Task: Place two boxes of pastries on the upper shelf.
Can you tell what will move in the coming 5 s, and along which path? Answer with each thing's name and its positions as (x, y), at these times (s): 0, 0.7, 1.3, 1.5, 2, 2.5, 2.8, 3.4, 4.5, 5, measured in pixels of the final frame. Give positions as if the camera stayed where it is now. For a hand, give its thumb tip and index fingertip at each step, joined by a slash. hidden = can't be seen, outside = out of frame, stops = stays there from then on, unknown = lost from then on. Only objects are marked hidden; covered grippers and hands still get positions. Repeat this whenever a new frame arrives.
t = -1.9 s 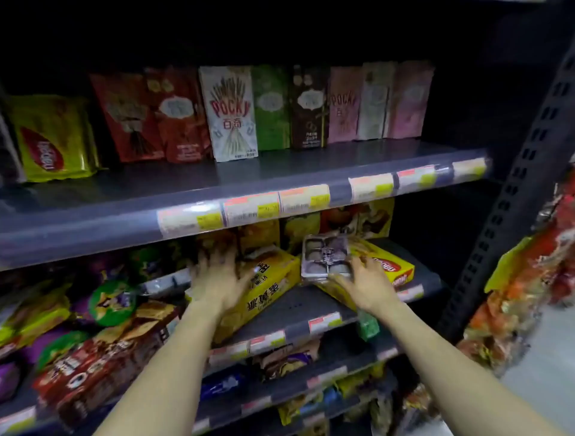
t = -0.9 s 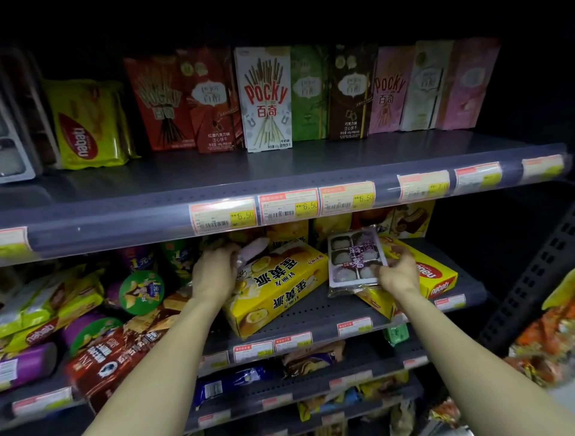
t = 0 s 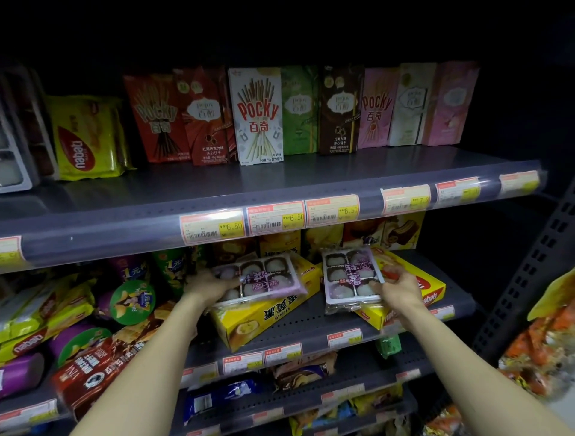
purple mochi tray: (352, 277) (352, 277) (312, 313) (238, 346) (58, 419) outside (23, 106) outside outside outside
purple mochi tray: (256, 280) (266, 286) (192, 323) (129, 368) outside outside outside outside outside hidden
left hand: (250, 277)/(222, 272) (232, 286)/(232, 280) (176, 338)/(178, 319) (132, 381)/(144, 347) outside outside outside outside outside outside
right hand: (368, 281)/(383, 268) (368, 288)/(376, 275) (319, 357)/(311, 324) (236, 415)/(255, 342) outside/(86, 387) outside/(4, 151) outside/(25, 113) outside outside/(44, 141) outside

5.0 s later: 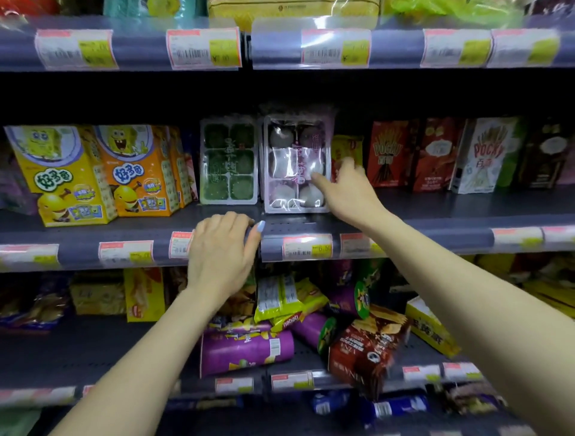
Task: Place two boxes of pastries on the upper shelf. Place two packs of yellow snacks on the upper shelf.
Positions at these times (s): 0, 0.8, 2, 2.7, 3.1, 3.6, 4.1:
yellow Nabati wafer pack: (277, 297) (280, 296) (274, 289) (383, 310) (407, 209) (364, 171) (351, 162)
yellow Nabati wafer pack: (304, 304) (301, 305) (311, 302) (437, 320) (440, 223) (383, 179) (365, 185)
left hand: (256, 222)/(244, 229) (280, 316)/(271, 286) (271, 298)/(270, 279) (382, 261)/(385, 261) (436, 151)/(419, 188) (401, 104)/(375, 146) (369, 146)/(358, 138)
right hand: (314, 170)/(338, 165) (311, 298)/(322, 295) (332, 292)/(337, 279) (488, 289)/(476, 265) (519, 178)/(518, 155) (419, 137)/(426, 122) (382, 169)/(376, 154)

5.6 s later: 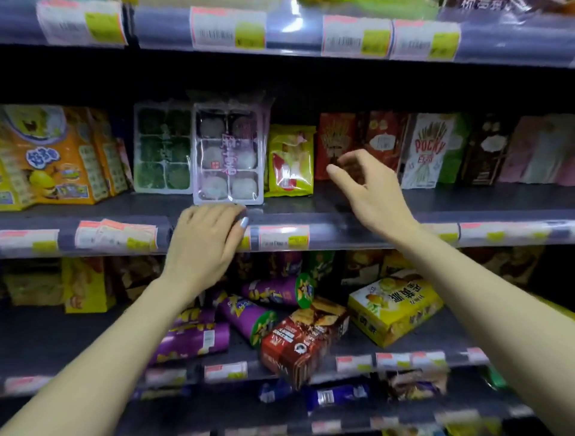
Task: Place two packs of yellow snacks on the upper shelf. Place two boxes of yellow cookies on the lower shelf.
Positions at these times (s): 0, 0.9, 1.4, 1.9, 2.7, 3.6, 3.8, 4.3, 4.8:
yellow Nabati wafer box: (489, 312) (489, 312) (489, 312) (491, 312) (507, 293) (483, 340) (413, 363) (218, 387) (14, 384)
yellow Nabati wafer box: (548, 308) (548, 308) (539, 301) (539, 305) outside outside (497, 360) (292, 367) (114, 349)
yellow egg-yolk pie box: (395, 306) (406, 303) (397, 299) (379, 302) stops
left hand: (242, 220)/(238, 213) (425, 320)/(391, 280) (460, 316)/(417, 281) (508, 346)/(508, 304) (514, 316)/(498, 287) (503, 343)/(473, 314) (421, 357)/(412, 333) (216, 371)/(218, 345) outside/(32, 337)
right hand: (329, 164)/(335, 163) (499, 333)/(510, 318) (547, 308)/(568, 306) (542, 314)/(556, 318) (564, 312)/(565, 300) outside/(543, 318) (493, 353)/(475, 328) (302, 343)/(299, 326) (137, 328)/(143, 309)

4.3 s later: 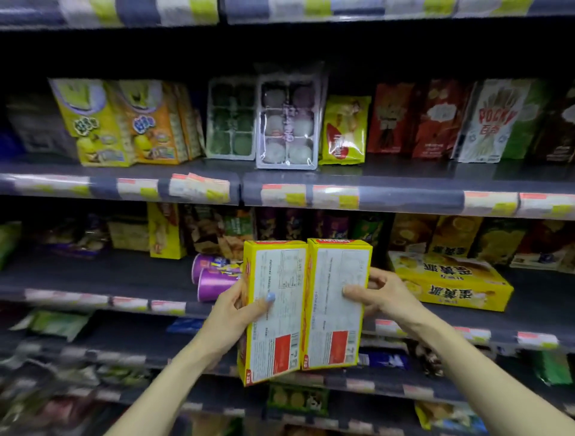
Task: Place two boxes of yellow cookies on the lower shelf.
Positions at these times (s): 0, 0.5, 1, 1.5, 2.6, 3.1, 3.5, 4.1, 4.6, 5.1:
yellow Nabati wafer box: (273, 310) (138, 284) (84, 247) (122, 248) (132, 245) (124, 244) (126, 242) (123, 237) (123, 237) hidden
yellow Nabati wafer box: (335, 303) (205, 272) (126, 245) (145, 246) (142, 245) (152, 248) (150, 246) (149, 245) (148, 245) (156, 236)
left hand: (274, 295)/(274, 279) (127, 268)/(142, 255) (92, 242)/(72, 246) (107, 238)/(124, 228) (127, 240)/(129, 228) (95, 222)/(132, 226) (120, 211)/(145, 210) (94, 285)/(106, 281) (95, 283)/(107, 284) (94, 284)/(108, 287)
right hand: (345, 290)/(342, 276) (211, 261)/(214, 249) (129, 233)/(149, 237) (141, 233)/(159, 237) (125, 257)/(157, 244) (138, 252)/(177, 235) (129, 243)/(167, 232) (138, 237)/(155, 232) (120, 257)/(177, 250) (122, 241)/(176, 241)

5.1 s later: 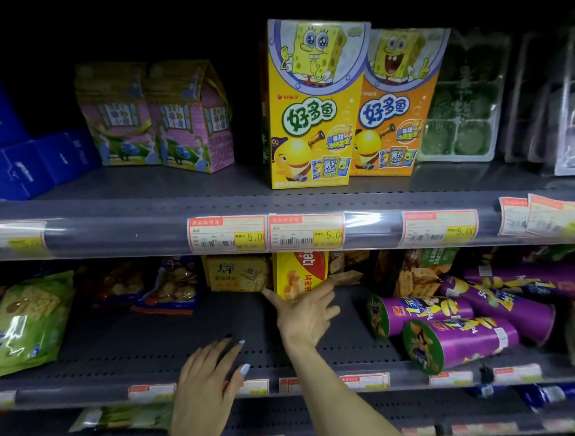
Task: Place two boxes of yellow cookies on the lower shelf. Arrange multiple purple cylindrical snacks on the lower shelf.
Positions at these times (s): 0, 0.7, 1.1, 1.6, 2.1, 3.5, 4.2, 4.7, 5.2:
purple snack cup with green lid: (461, 342) (461, 342) (458, 341) (444, 324) (470, 302) (495, 299) stops
purple snack cup with green lid: (420, 313) (420, 313) (420, 313) (414, 318) (469, 301) (494, 286) (504, 283) stops
purple snack cup with green lid: (521, 281) (521, 281) (521, 281) (521, 281) (521, 281) (545, 280) (554, 280) (568, 279) outside
left hand: (243, 363)/(242, 357) (251, 362)/(236, 335) (369, 355)/(348, 311) (412, 312)/(399, 289) (471, 299)/(440, 249) (555, 338)/(450, 274) (554, 326)/(453, 270) (548, 325)/(451, 271) (553, 326)/(457, 272)
right hand: (262, 289)/(331, 280) (306, 312)/(335, 294) (454, 358)/(442, 311) (465, 353)/(459, 300) (476, 324)/(491, 305) outside (567, 283)/outside (572, 295)/(574, 265) (574, 266)/(567, 234)

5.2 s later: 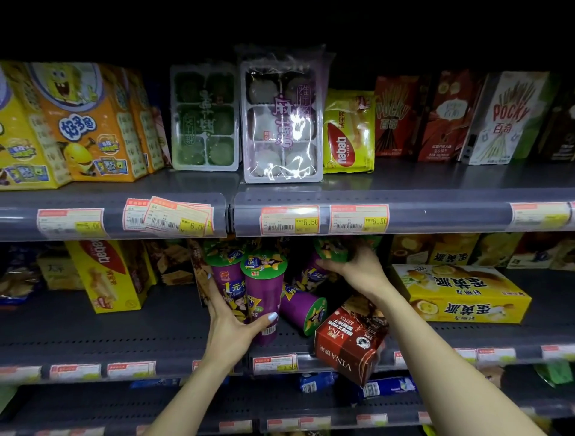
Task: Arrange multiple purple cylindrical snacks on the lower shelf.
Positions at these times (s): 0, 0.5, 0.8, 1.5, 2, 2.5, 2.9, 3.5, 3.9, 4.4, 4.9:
purple snack cup with green lid: (228, 277) (229, 278) (228, 280) (230, 283) (231, 286) (231, 282) (231, 282) (230, 282) (235, 284) (231, 283) (233, 294)
purple snack cup with green lid: (319, 265) (306, 268) (305, 266) (311, 300) stops
purple snack cup with green lid: (303, 309) (303, 309) (303, 309) (297, 306) (298, 293) (299, 271) (291, 267) (288, 265) (293, 268) (296, 271) hidden
left hand: (278, 316)/(214, 269) (276, 316)/(212, 271) (274, 314)/(213, 270) (274, 314)/(211, 271) (276, 320)/(210, 274) (276, 315)/(210, 276) (275, 314)/(212, 276) (274, 314)/(214, 274) (283, 315)/(215, 263) (268, 312)/(226, 274) (260, 308)/(232, 278)
right hand: (315, 264)/(335, 236) (296, 252)/(312, 227) (304, 256)/(314, 229) (301, 309)/(316, 284) (295, 305)/(311, 277) (295, 268)/(307, 246) (309, 255)/(300, 243) (311, 262)/(295, 241) (311, 263)/(299, 243) (293, 273)/(294, 245) (283, 295)/(289, 252)

